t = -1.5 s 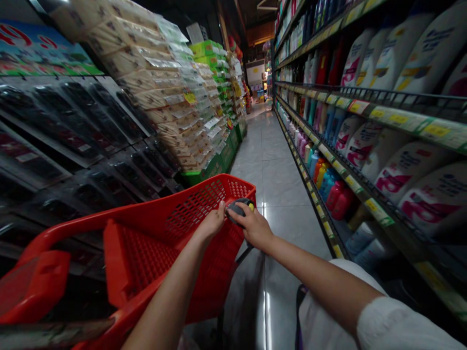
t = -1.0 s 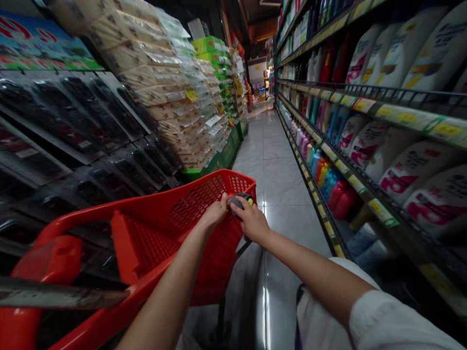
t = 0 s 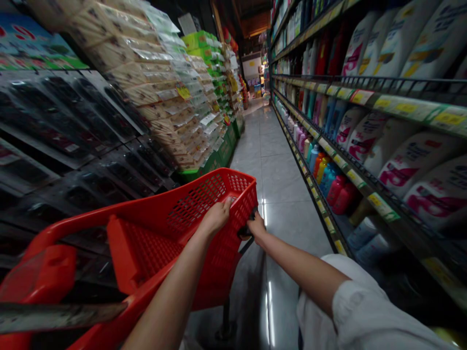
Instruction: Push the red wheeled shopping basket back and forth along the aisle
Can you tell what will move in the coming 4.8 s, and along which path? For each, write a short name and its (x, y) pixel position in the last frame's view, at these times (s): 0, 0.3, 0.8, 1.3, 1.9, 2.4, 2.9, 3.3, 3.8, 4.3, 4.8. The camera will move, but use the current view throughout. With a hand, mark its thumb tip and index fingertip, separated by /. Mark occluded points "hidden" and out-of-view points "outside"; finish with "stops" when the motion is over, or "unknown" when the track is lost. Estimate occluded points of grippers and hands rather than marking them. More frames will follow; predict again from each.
red wheeled shopping basket: (182, 241) (183, 238) (185, 237) (189, 231) (189, 231) (186, 231) (185, 232) (183, 230) (184, 228) (166, 246) (161, 247)
grey and yellow cleaning cloth: (248, 225) (256, 189) (250, 198) (246, 191) (239, 210) (254, 199) (245, 206) (227, 209) (230, 204) (233, 199) (232, 196)
left hand: (231, 199)/(229, 217) (233, 199)/(230, 216) (235, 196)/(234, 214) (237, 193)/(236, 206) (234, 191)/(233, 206) (232, 193)/(230, 208) (227, 201)/(228, 211) (195, 231)/(194, 238) (200, 228)/(204, 230) (73, 283)/(58, 262) (42, 236)/(108, 234)
right hand: (248, 217)/(251, 202) (255, 195)/(259, 180) (248, 204)/(252, 189) (246, 203)/(248, 185) (238, 222)/(237, 198) (254, 206)/(258, 190) (245, 216)/(243, 194) (232, 225)/(218, 205) (233, 221)/(217, 204) (237, 216)/(219, 200) (231, 207)/(225, 196)

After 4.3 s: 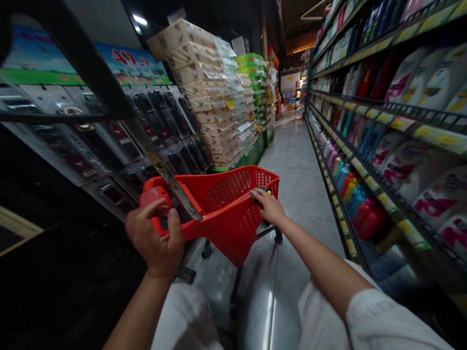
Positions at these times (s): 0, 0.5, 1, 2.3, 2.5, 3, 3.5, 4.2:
red wheeled shopping basket: (225, 206) (223, 206) (232, 201) (223, 203) (223, 199) (228, 196) stops
grey and yellow cleaning cloth: (262, 194) (261, 192) (231, 211) (229, 211) (219, 210) (297, 192) (258, 202) (270, 203)
left hand: (182, 210)/(176, 197) (178, 180)/(194, 191) (182, 170)/(202, 190) (171, 169)/(188, 193) (172, 167)/(186, 191) (174, 169)/(189, 192) (184, 164)/(198, 189) (185, 163)/(197, 189)
right hand: (263, 209)/(250, 192) (259, 200)/(255, 191) (231, 227)/(226, 200) (228, 217)/(223, 200) (225, 224)/(212, 201) (295, 195)/(299, 183) (257, 209)/(255, 196) (268, 209)/(269, 195)

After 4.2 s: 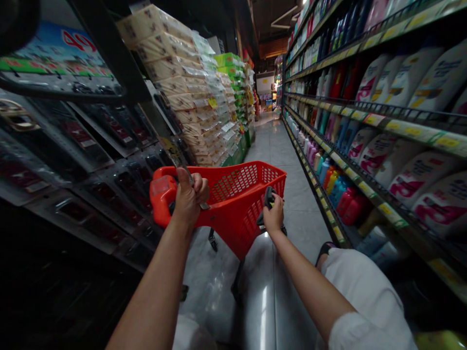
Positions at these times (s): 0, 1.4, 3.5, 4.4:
red wheeled shopping basket: (231, 198) (229, 200) (238, 192) (234, 193)
grey and yellow cleaning cloth: (267, 201) (246, 226) (261, 223) (250, 215)
left hand: (180, 163)/(194, 192) (187, 163)/(199, 190) (195, 161)/(207, 188) (195, 160)/(206, 187)
right hand: (266, 207)/(266, 193) (250, 237)/(238, 227) (259, 226)/(258, 215) (248, 225)/(250, 209)

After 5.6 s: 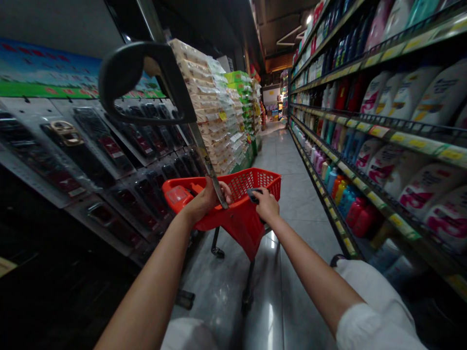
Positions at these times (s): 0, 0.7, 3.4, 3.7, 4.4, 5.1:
red wheeled shopping basket: (235, 204) (231, 207) (229, 209) (227, 210) (224, 209) (222, 214)
grey and yellow cleaning cloth: (255, 195) (240, 210) hidden (246, 240) (225, 219) (214, 183)
left hand: (210, 176)/(231, 195) (211, 173)/(230, 175) (213, 175)/(232, 182) (213, 175)/(233, 181) (209, 175)/(232, 179) (200, 176)/(224, 176)
right hand: (259, 206)/(249, 195) (238, 219)/(229, 198) unknown

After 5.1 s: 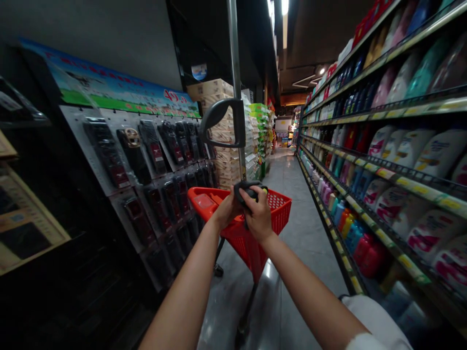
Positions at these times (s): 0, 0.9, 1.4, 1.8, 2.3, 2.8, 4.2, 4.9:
red wheeled shopping basket: (247, 222) (242, 224) (242, 225) (242, 222) (243, 219) (247, 217) (251, 214) (253, 211)
grey and yellow cleaning cloth: (247, 193) (214, 115) (222, 161) (240, 162) (240, 162) (263, 220) (253, 234) (261, 229)
left hand: (234, 186)/(252, 189) (231, 186)/(250, 189) (230, 187)/(251, 195) (228, 186)/(252, 193) (225, 185)/(253, 193) (237, 185)/(256, 198) (247, 186)/(257, 199) (247, 185)/(257, 199)
right hand: (248, 204)/(237, 188) (225, 134)/(199, 107) (224, 184)/(207, 186) (244, 180)/(229, 178) (244, 178)/(231, 173) (266, 231)/(257, 213) (247, 248)/(255, 226) (261, 237)/(260, 219)

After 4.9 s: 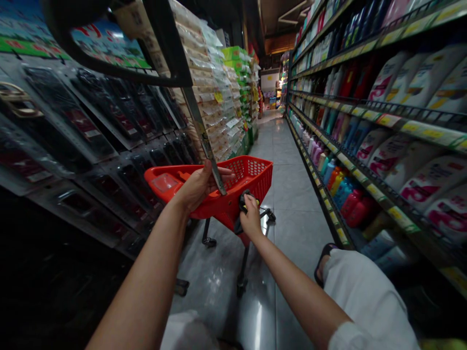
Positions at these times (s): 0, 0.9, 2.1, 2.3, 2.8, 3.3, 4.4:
red wheeled shopping basket: (225, 191) (216, 195) (231, 193) (230, 194) (234, 194) (238, 191) (238, 191)
grey and yellow cleaning cloth: (244, 204) (239, 204) (282, 190) (282, 193) (259, 190) (254, 192) (291, 173)
left hand: (211, 156)/(231, 173) (187, 174)/(199, 189) (216, 181)/(217, 179) (187, 180)/(187, 189) (214, 180)/(211, 192) (235, 177)/(230, 190) (215, 182)/(212, 193)
right hand: (245, 213)/(243, 194) (241, 208)/(240, 186) (282, 199)/(280, 177) (282, 202)/(282, 177) (258, 204)/(250, 181) (250, 206)/(242, 181) (293, 176)/(291, 157)

